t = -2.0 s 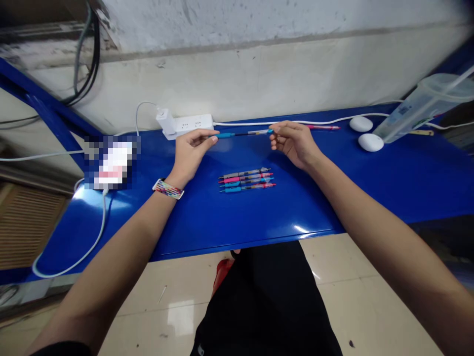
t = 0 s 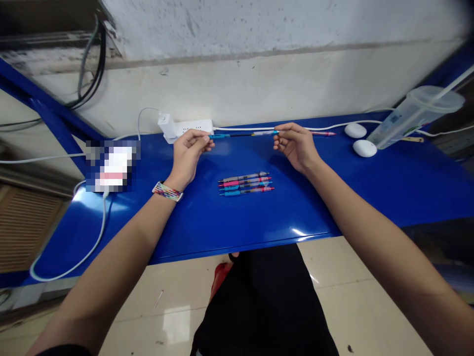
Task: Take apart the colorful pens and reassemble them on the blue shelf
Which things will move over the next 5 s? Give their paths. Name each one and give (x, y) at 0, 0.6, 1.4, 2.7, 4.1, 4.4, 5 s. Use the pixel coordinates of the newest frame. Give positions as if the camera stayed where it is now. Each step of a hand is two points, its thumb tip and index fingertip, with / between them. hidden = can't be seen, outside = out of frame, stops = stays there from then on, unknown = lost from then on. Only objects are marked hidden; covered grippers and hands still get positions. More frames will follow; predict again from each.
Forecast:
left hand: (211, 137)/(208, 138) (211, 139)/(208, 136) (211, 139)/(208, 136) (212, 139)/(209, 136) (217, 145)/(213, 139) (217, 146)/(213, 140) (225, 150)/(221, 144)
right hand: (278, 135)/(278, 130) (281, 135)/(280, 130) (280, 134)/(280, 130) (278, 130)/(281, 131) (278, 132)/(282, 132) (276, 130)/(281, 132) (268, 140)/(272, 136)

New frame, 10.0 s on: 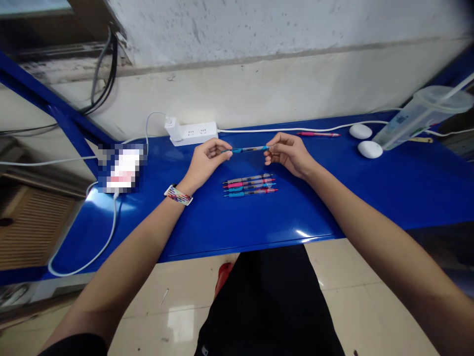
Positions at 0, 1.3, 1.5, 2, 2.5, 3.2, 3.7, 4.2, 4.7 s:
right hand: (267, 149)/(272, 147) (273, 142)/(264, 135) (274, 141)/(263, 134) (276, 140)/(264, 135) (275, 141)/(265, 135) (276, 138)/(267, 135) (275, 137)/(263, 135) stops

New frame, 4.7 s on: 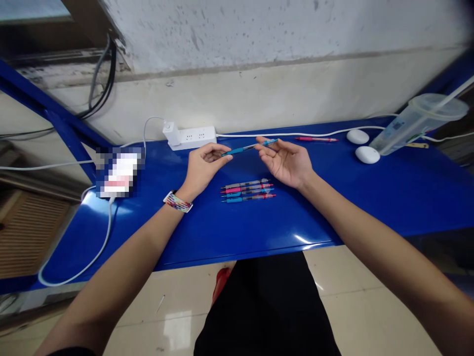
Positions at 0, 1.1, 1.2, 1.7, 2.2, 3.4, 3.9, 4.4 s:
blue pen with blue clip: (250, 146) (250, 148) (250, 148) (250, 148) (251, 148) (248, 147) (244, 156) (246, 175)
left hand: (234, 159)/(230, 151) (234, 160)/(230, 154) (234, 159)/(230, 154) (235, 160)/(232, 153) (235, 159)/(233, 153) (230, 155)/(227, 149) (228, 162)/(226, 157) (236, 176)/(235, 178)
right hand: (273, 142)/(259, 138) (273, 143)/(260, 138) (275, 141)/(259, 138) (274, 142)/(265, 138) (275, 141)/(262, 135) (271, 147)/(261, 141) (258, 159)/(254, 158) (263, 171)/(259, 171)

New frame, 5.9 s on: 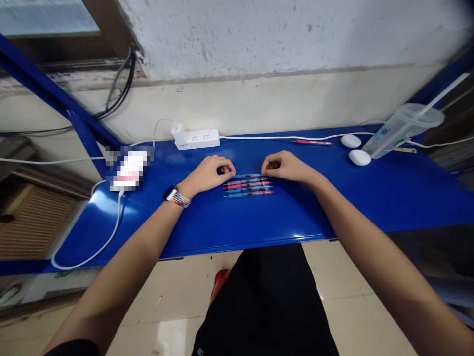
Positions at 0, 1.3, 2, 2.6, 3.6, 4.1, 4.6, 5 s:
blue-grip pen with red clip: (249, 194) (249, 194) (249, 194) (248, 197) (254, 150) (251, 154) stops
left hand: (234, 173)/(236, 175) (225, 162)/(233, 166) (228, 165)/(235, 173) (229, 166)/(235, 175) (241, 154)/(244, 154) (236, 152)/(238, 163) (233, 153)/(231, 161) (230, 151)/(229, 159)
right hand: (265, 173)/(263, 175) (266, 164)/(258, 160) (261, 169)/(253, 171) (254, 205)/(243, 200) (259, 149)/(261, 149) (259, 153)/(259, 150) stops

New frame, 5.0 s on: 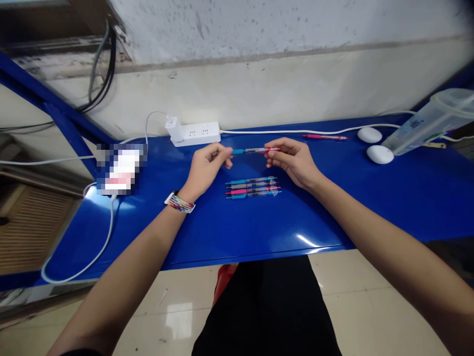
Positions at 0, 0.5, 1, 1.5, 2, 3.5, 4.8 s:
left hand: (233, 149)/(231, 158) (230, 150)/(231, 146) (228, 151)/(224, 145) (225, 148)/(222, 143) (225, 147)/(222, 143) (236, 149)/(233, 162) (239, 158)/(242, 154)
right hand: (266, 153)/(267, 148) (280, 139)/(279, 141) (282, 137)/(282, 138) (283, 138)/(283, 137) (284, 139)/(285, 135) (272, 150)/(272, 145) (272, 145)/(271, 149)

